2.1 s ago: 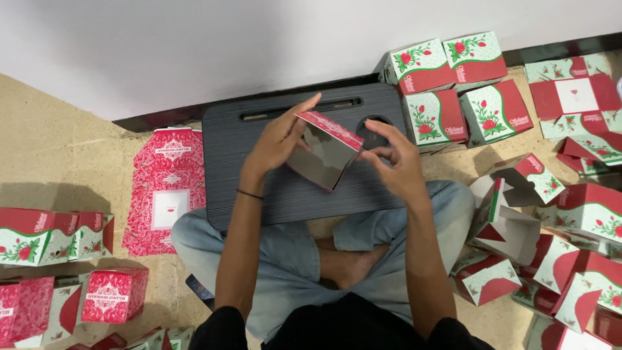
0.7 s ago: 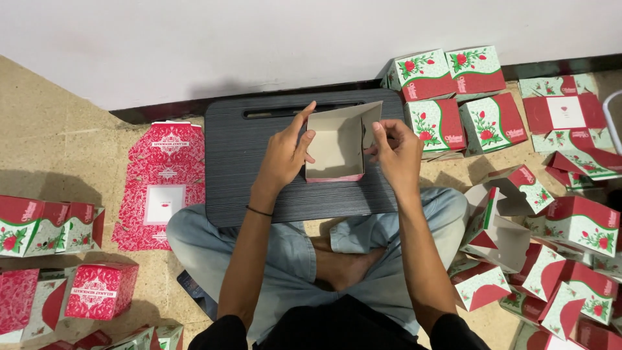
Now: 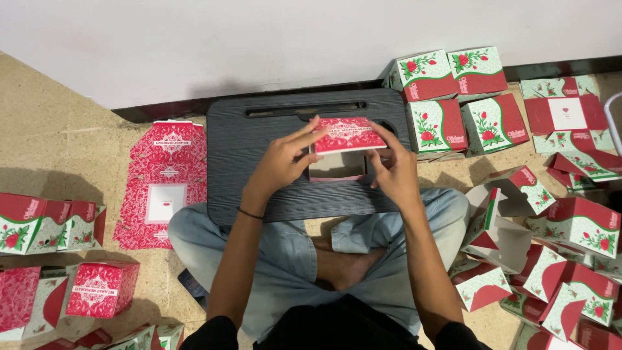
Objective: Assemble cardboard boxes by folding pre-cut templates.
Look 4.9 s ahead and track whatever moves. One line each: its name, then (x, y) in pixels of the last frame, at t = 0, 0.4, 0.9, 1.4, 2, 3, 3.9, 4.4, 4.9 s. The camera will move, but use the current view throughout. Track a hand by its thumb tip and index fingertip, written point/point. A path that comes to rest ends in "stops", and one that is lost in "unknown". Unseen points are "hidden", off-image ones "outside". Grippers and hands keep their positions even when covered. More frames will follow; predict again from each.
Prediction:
pink patterned cardboard box: (342, 146) (341, 148) (339, 144) (341, 142) (338, 138) (337, 134) (337, 141) (330, 142) (173, 188)
left hand: (319, 155)/(328, 127) (320, 179)/(329, 154) (319, 178)/(324, 165) (323, 175)/(325, 169) (318, 167)/(324, 149) (330, 164)/(333, 160) (330, 167)/(330, 159) (319, 188)/(308, 112) (209, 204)/(141, 216)
right hand: (372, 153)/(369, 125) (372, 177)/(365, 148) (365, 173)/(363, 154) (366, 170)/(365, 154) (357, 167)/(362, 154) (334, 162)/(334, 157) (361, 162)/(371, 140) (362, 157)/(357, 143) (350, 162)/(346, 147)

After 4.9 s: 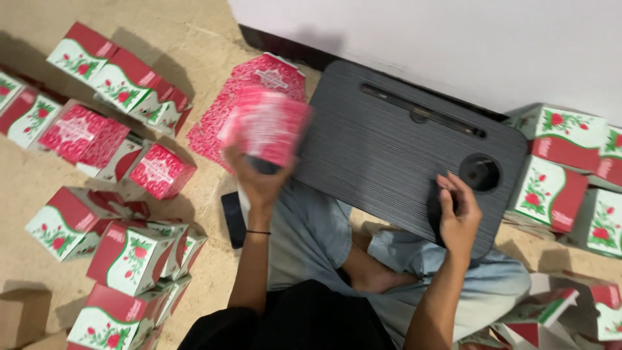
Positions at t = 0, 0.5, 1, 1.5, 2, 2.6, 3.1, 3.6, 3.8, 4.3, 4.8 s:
pink patterned cardboard box: (265, 126) (148, 163) (143, 170) stops
pink pre-cut box template: (243, 97) (243, 97) (243, 97) (245, 110) (246, 109) (244, 110) (245, 107) (236, 98) (260, 79) (380, 178) (357, 146)
left hand: (292, 158)/(234, 138) (181, 151)/(133, 183) (220, 162)/(200, 162) (222, 155)/(214, 160) (218, 149)/(208, 159) (210, 154)/(209, 157) (221, 148)/(216, 153) (207, 136)/(214, 137) (236, 138)/(246, 135) (321, 216)/(317, 220) (287, 182)/(279, 175)
right hand: (443, 190)/(448, 173) (436, 185)/(437, 175) (433, 188)/(432, 177) (436, 187)/(436, 177) (435, 187)/(435, 177) (436, 187)/(434, 177) (433, 186)/(433, 176) (435, 188)/(434, 178) (436, 189)/(435, 179) (481, 198)/(461, 183) (442, 204)/(439, 198)

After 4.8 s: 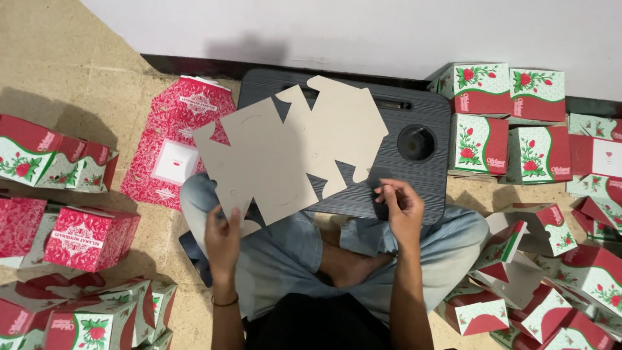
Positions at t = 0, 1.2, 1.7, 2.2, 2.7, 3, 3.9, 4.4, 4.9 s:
pink pre-cut box template: (287, 156) (337, 178) (342, 173) (327, 173) (327, 177) (326, 172) (330, 169) (329, 195) (337, 196)
left hand: (233, 209)/(223, 202) (315, 195)/(323, 170) (358, 198)/(377, 178) (345, 169)/(364, 156) (391, 149)/(380, 110) (394, 146)/(382, 108) (276, 160)/(257, 155) (269, 212)/(245, 206) (277, 205)/(257, 176)
right hand: (386, 185)/(381, 179) (417, 216)/(413, 197) (441, 221)/(440, 181) (365, 195)/(366, 176) (380, 168)/(392, 164) (378, 168)/(397, 173) (326, 186)/(325, 164) (327, 212)/(326, 195) (326, 210)/(324, 192)

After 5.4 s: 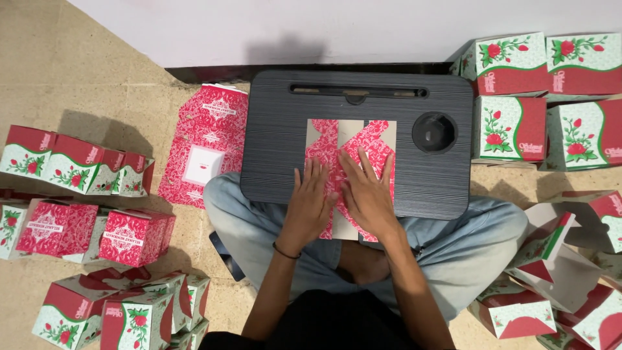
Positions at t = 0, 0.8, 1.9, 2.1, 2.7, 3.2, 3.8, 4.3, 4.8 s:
pink pre-cut box template: (349, 180) (350, 171) (350, 170) (362, 169) (370, 168) (352, 166) stops
left hand: (336, 192)/(330, 164) (315, 176)/(317, 140) (333, 202)/(322, 168) (331, 202)/(332, 171) (377, 202)/(376, 186) (347, 200)/(346, 176) (399, 142)/(376, 90) stops
right hand: (339, 187)/(337, 159) (319, 191)/(335, 151) (374, 218)/(374, 194) (426, 211)/(425, 200) (415, 210)/(403, 209) (351, 214)/(355, 187) (370, 187)/(367, 183) (393, 148)/(414, 154) (387, 195)/(415, 209)

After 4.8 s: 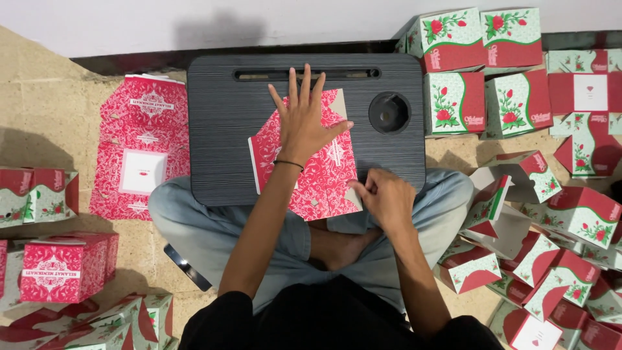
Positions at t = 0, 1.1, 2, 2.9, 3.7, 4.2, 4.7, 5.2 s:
pink pre-cut box template: (307, 157) (364, 154) (300, 169) (271, 158) (274, 161) (274, 160) (280, 163) (331, 156)
left hand: (354, 123)/(322, 73) (266, 207)/(257, 192) (228, 201)/(204, 173) (295, 211)/(307, 183) (315, 183)/(303, 176) (301, 177)/(300, 176) (265, 240)/(274, 197) (313, 209)/(326, 193)
right hand: (346, 182)/(373, 192) (412, 198)/(405, 198) (357, 201)/(379, 200) (327, 206)/(323, 192) (316, 179)/(339, 165) (334, 179)/(347, 171) (338, 190)/(343, 177) (392, 185)/(387, 187)

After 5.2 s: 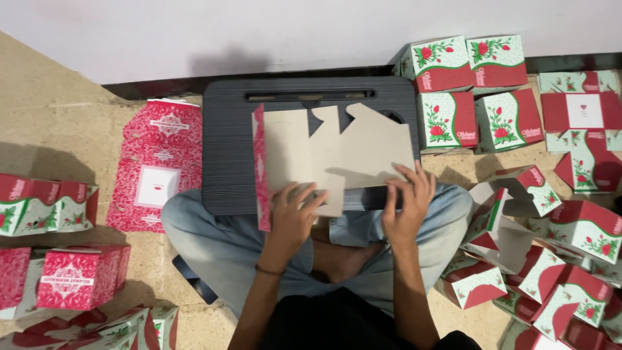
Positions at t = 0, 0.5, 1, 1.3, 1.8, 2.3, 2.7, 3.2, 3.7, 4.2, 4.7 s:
pink pre-cut box template: (330, 158) (330, 155) (326, 149) (328, 149) (316, 151) (316, 149) (315, 143) (315, 135) stops
left hand: (315, 210)/(326, 194) (331, 200)/(343, 187) (338, 166)/(317, 156) (316, 166)/(311, 163) (294, 217)/(295, 181) (276, 198)/(282, 188) (280, 170)/(270, 168) (280, 160)/(273, 154) (229, 200)/(247, 180) (255, 165)/(235, 157) (264, 171)/(238, 156)
right hand: (389, 184)/(384, 186) (382, 196)/(365, 189) (336, 180)/(353, 173) (338, 174)/(355, 167) (338, 172)/(348, 166) (326, 176)/(339, 170) (329, 176)/(330, 174) (295, 173)/(331, 158) (326, 166)/(318, 161) stops

